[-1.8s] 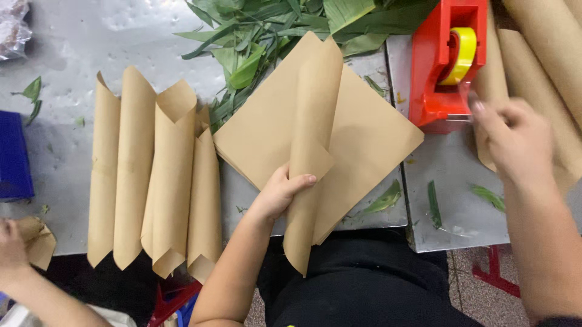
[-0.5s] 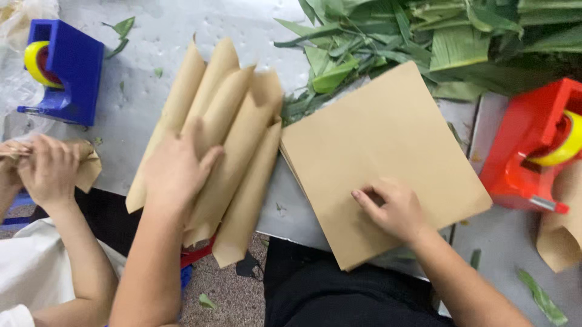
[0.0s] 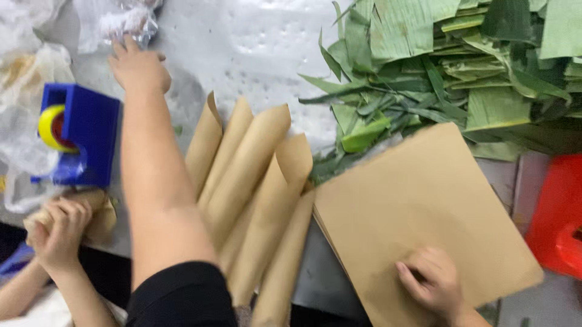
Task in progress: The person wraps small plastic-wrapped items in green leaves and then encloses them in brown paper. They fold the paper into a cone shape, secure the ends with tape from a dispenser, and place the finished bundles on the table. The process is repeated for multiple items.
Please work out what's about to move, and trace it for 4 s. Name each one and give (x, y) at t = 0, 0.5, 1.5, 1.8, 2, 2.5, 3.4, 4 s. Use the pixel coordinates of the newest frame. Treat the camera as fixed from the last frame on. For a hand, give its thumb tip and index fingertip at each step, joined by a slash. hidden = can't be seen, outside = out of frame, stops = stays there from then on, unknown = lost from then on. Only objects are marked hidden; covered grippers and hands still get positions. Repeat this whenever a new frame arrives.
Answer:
small plastic-wrapped item: (123, 27) (155, 26) (540, 237) stops
bunch of green leaf pieces: hidden hidden hidden outside (415, 222) (435, 227) (428, 220) (413, 249)
brown paper wrapping sheet: (423, 232) (423, 232) (423, 232) (423, 232) (423, 232) (423, 232) (345, 205) (352, 215)
left hand: (160, 68)/(161, 56) (136, 24)/(140, 12) (407, 284)/(418, 277) (425, 274)/(426, 240) (387, 211)/(415, 210) (393, 268)/(398, 232) (356, 308)/(363, 303) (371, 304)/(403, 277)

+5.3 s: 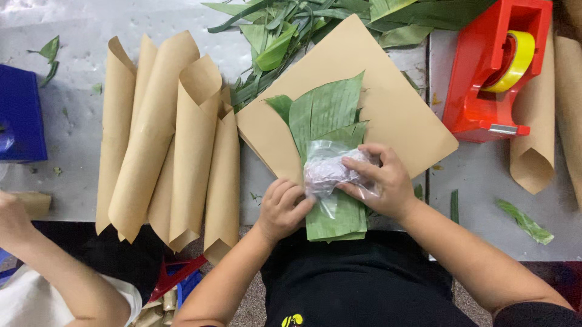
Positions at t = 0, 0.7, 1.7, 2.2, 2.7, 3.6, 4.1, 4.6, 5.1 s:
bunch of green leaf pieces: (329, 132) (334, 111) (341, 91) hidden hidden hidden hidden hidden hidden
brown paper wrapping sheet: (382, 118) (360, 128) (342, 126) (343, 115) (400, 228) (336, 160) (361, 164) (323, 200) (291, 154)
left hand: (310, 201)/(316, 197) (335, 147)/(332, 129) (332, 132)/(333, 107) (335, 108)/(339, 90) (355, 201)/(371, 177) (341, 188)/(346, 173) (362, 203)/(356, 166) (307, 176)/(344, 190) (335, 174)/(322, 138)
right hand: (339, 190)/(345, 164) (350, 183)/(353, 156) (348, 147)/(356, 117) (352, 120)/(357, 110) (383, 195)/(374, 207) (472, 159)/(462, 170) (371, 194)/(385, 200) (352, 153)/(349, 137) (325, 131)/(315, 129)

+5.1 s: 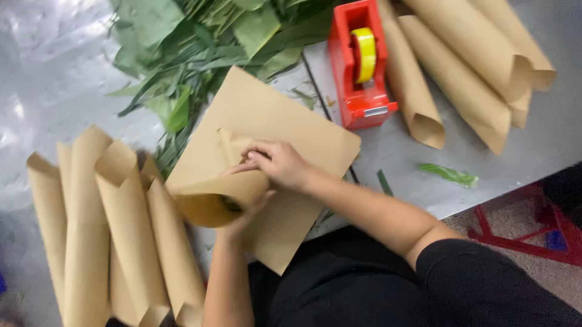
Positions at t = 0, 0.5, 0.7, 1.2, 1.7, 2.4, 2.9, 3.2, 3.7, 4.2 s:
brown paper wrapping sheet: (232, 186) (268, 160) (272, 167) (258, 154) (250, 157) (261, 177) (255, 183) (256, 172) (252, 172) (256, 187)
left hand: (273, 192)/(249, 165) (286, 182)/(257, 155) (286, 188)/(264, 170) (260, 169)/(263, 161) (260, 171)/(262, 152) (290, 203)/(289, 196) (266, 197)/(268, 167) (267, 187)/(275, 172) (256, 193)/(257, 196) (257, 190)/(253, 162)
right hand: (251, 157)/(244, 157) (282, 182)/(275, 151) (287, 183)/(282, 164) (273, 160)/(266, 143) (273, 169)/(254, 133) (259, 197)/(243, 193) (266, 219)/(231, 172) (273, 193)/(274, 182) (272, 204)/(266, 195) (384, 119)/(433, 96)

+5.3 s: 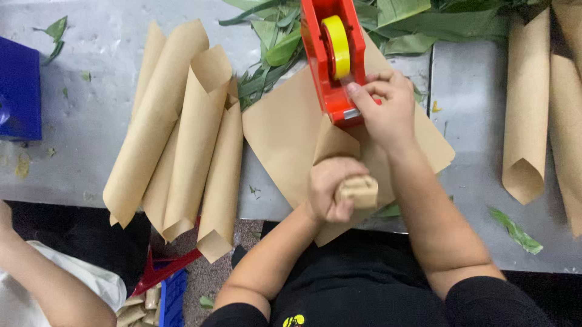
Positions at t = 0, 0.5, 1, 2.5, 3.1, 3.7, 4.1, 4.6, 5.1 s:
brown paper wrapping sheet: (350, 177) (358, 161) (348, 152) (348, 154) (349, 164) (360, 201) (341, 173) (351, 183) (343, 176)
left hand: (357, 200)/(363, 170) (357, 161)/(347, 136) (350, 153)/(352, 137) (348, 182)/(324, 127) (361, 190)/(358, 175) (356, 191)/(366, 167) (340, 177)/(351, 160) (340, 182)/(345, 180) (346, 181)/(342, 159)
right hand: (355, 88)/(356, 97) (371, 197)/(372, 202) (350, 177)/(354, 179) (357, 168)/(367, 124) (341, 196)/(353, 127) (349, 239)/(333, 161) (349, 201)/(356, 175) (355, 180)/(360, 174) (357, 198)/(357, 192)

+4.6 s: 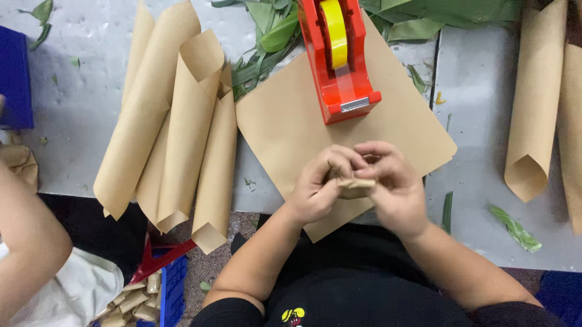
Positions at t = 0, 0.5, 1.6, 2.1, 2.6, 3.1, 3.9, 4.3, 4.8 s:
brown paper wrapping sheet: (355, 182) (346, 174) (354, 137) (369, 160) hidden hidden hidden hidden hidden
red tape dispenser: (337, 55) (337, 55) (337, 55) (337, 55) (332, 44) (347, 47) (370, 43) (459, 38) (487, 42)
left hand: (343, 180)/(348, 179) (349, 179)/(346, 156) (344, 134)/(351, 115) (355, 142)/(367, 149) (340, 119)/(340, 87) (345, 125)/(343, 99) (270, 49)/(264, 12) (268, 20)/(264, 7) (249, 28)/(254, 10)
right hand: (359, 179)/(364, 172) (360, 197)/(360, 190) (356, 158)/(369, 158) (357, 184)/(369, 141) (539, 111)/outside (443, 114)/(492, 60) (351, 119)/(370, 87) (438, 99)/(475, 56) (495, 112)/(523, 79)

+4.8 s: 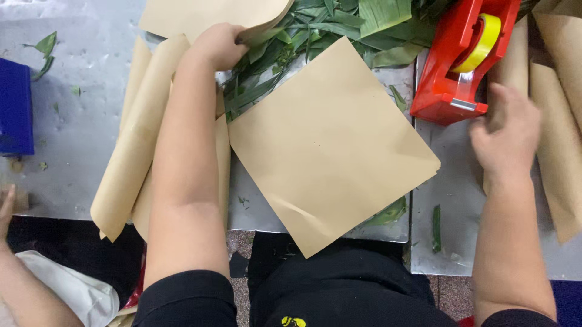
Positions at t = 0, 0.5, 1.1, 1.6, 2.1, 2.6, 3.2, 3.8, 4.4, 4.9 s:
red tape dispenser: (462, 59) (462, 59) (462, 59) (462, 59) (453, 60) (365, 61) (368, 68) stops
stack of brown paper sheets: (214, 15) (225, 14) (343, 144) stops
brown paper roll: (509, 77) (510, 100) (516, 116) (335, 145) (279, 146) (268, 138) (320, 214) (338, 152) (329, 149) (332, 163)
left hand: (243, 53)/(247, 37) (201, 17)/(207, 10) (318, 230)/(323, 213) (289, 246)/(291, 238) (289, 140)/(252, 114) (286, 172)/(266, 133) (309, 203)/(298, 162) (340, 191)/(325, 159) (333, 171)/(321, 143) (338, 183)/(342, 168)
right hand: (475, 125)/(497, 94) (486, 128)/(546, 100) (503, 125)/(537, 105) (386, 154)/(424, 121) (447, 95)/(460, 78) (357, 113)/(365, 84) (321, 162)/(299, 162) (344, 184)/(347, 155) (345, 178)/(348, 144) (344, 211)/(353, 152)

